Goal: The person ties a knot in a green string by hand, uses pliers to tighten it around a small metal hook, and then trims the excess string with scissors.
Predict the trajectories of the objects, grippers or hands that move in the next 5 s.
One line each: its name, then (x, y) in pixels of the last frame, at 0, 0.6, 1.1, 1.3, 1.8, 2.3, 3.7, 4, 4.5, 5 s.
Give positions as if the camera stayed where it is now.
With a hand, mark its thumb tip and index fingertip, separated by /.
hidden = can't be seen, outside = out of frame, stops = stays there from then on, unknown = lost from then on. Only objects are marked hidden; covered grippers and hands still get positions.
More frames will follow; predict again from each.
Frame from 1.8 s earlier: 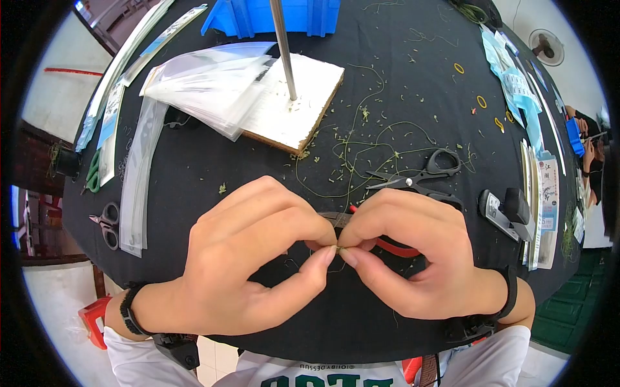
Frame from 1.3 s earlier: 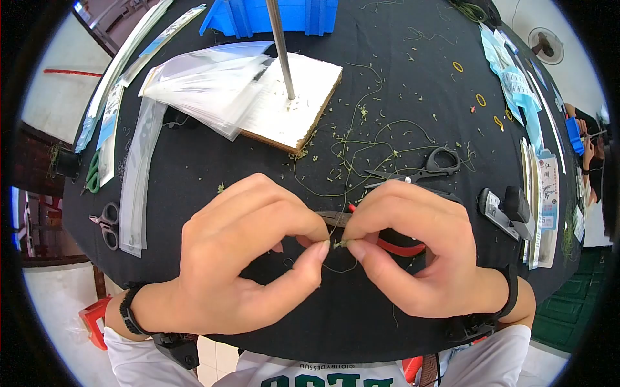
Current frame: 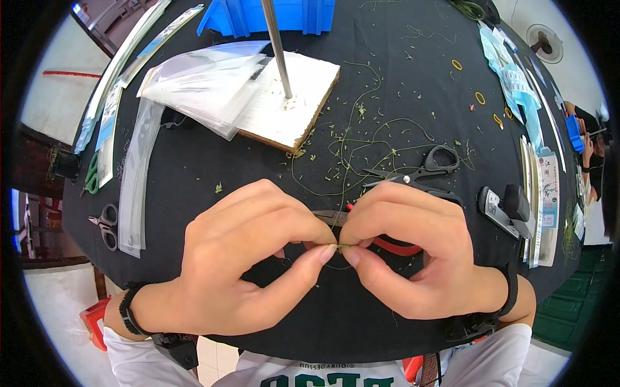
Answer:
right hand: (359, 253)/(354, 246) (360, 255)/(355, 249) (359, 256)/(357, 248) (360, 255)/(358, 247) (361, 250)/(359, 245) (359, 248)/(357, 246) (367, 258)/(360, 253) (371, 247)/(360, 235) (363, 250)/(352, 235) (364, 247)/(353, 232)

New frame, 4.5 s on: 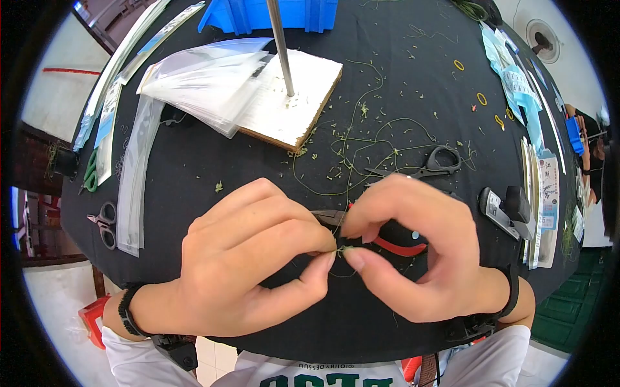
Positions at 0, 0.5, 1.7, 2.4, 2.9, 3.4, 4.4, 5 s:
left hand: (310, 254)/(322, 244) (306, 252)/(321, 243) (307, 242)/(311, 227) (314, 250)/(317, 239) (311, 249)/(313, 233) (310, 249)/(324, 235) (312, 247)/(317, 238) (318, 250)/(320, 241)
right hand: (365, 250)/(355, 235) (367, 248)/(356, 232) (359, 241)/(358, 236) (359, 248)/(357, 243) (361, 251)/(362, 248) (361, 251)/(362, 248) (360, 249)/(362, 246) (357, 249)/(357, 249)

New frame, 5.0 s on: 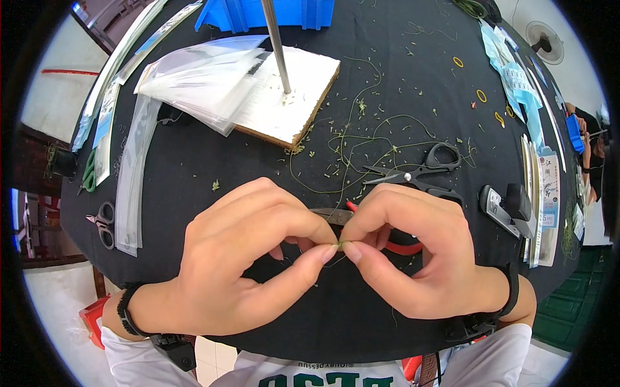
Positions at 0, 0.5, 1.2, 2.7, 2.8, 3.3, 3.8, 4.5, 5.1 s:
right hand: (356, 248)/(355, 248) (356, 246)/(355, 241) (362, 241)/(354, 235) (372, 239)/(364, 229) (371, 237)/(365, 229) (372, 242)/(367, 230) (371, 243)/(365, 231) (378, 238)/(364, 223) (375, 237)/(365, 223)

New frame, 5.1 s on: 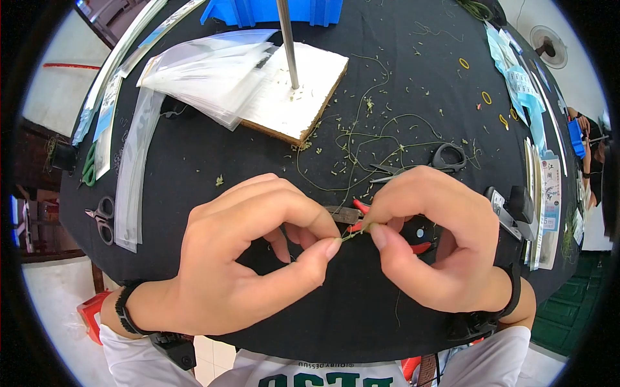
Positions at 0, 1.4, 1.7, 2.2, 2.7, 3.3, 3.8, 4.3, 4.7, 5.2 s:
green string: (352, 234) (361, 229) (362, 223) (360, 223) (360, 225) (363, 227) (362, 225) stops
left hand: (319, 249)/(320, 239) (299, 239)/(302, 229) (289, 274)/(282, 258) (100, 186)/(104, 182) (131, 182)/(132, 164) (344, 231)/(348, 216) (341, 231)/(341, 215) (333, 228)/(340, 211) (334, 232)/(343, 218) (336, 234)/(344, 219)
right hand: (384, 236)/(374, 222) (374, 228)/(375, 224) (374, 229)/(375, 222) (372, 219)/(369, 221) (370, 226)/(369, 225) (369, 233)/(376, 228) (370, 229)/(376, 222) (378, 228)/(379, 221) (375, 231)/(377, 225) (371, 233)/(376, 225)

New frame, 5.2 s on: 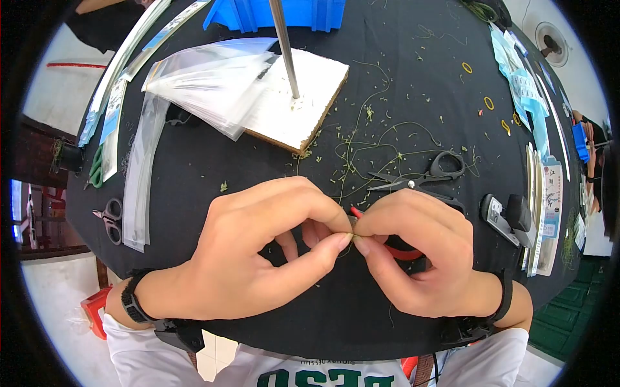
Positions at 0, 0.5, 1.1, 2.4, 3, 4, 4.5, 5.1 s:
right hand: (365, 240)/(368, 234) (378, 242)/(371, 232) (369, 241)/(369, 232) (372, 240)/(367, 232) (375, 241)/(369, 230) (374, 238)/(367, 228) stops

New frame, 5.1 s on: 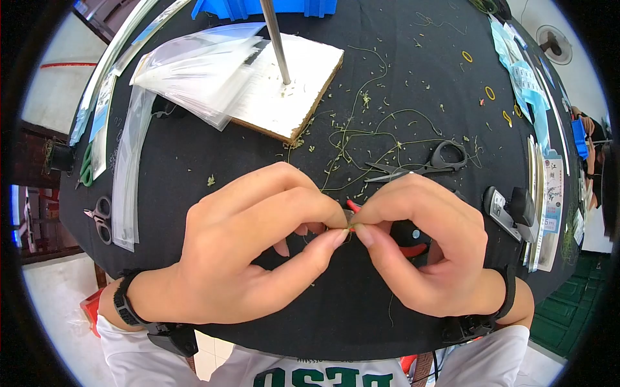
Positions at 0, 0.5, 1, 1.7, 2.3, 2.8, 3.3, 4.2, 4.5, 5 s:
left hand: (322, 233)/(330, 220) (318, 233)/(323, 218) (326, 238)/(332, 223) (325, 235)/(330, 222) (326, 227)/(326, 219) (319, 215)/(318, 209) (328, 236)/(333, 224) (324, 239)/(327, 226) (325, 239)/(328, 227) (321, 232)/(330, 220)
right hand: (373, 229)/(366, 222) (374, 235)/(368, 222) (367, 232)/(362, 224) (367, 236)/(359, 230) (370, 235)/(362, 228) (366, 258)/(376, 246) (365, 238)/(362, 228) (376, 233)/(369, 224) (368, 234)/(362, 224) (364, 232)/(361, 225)

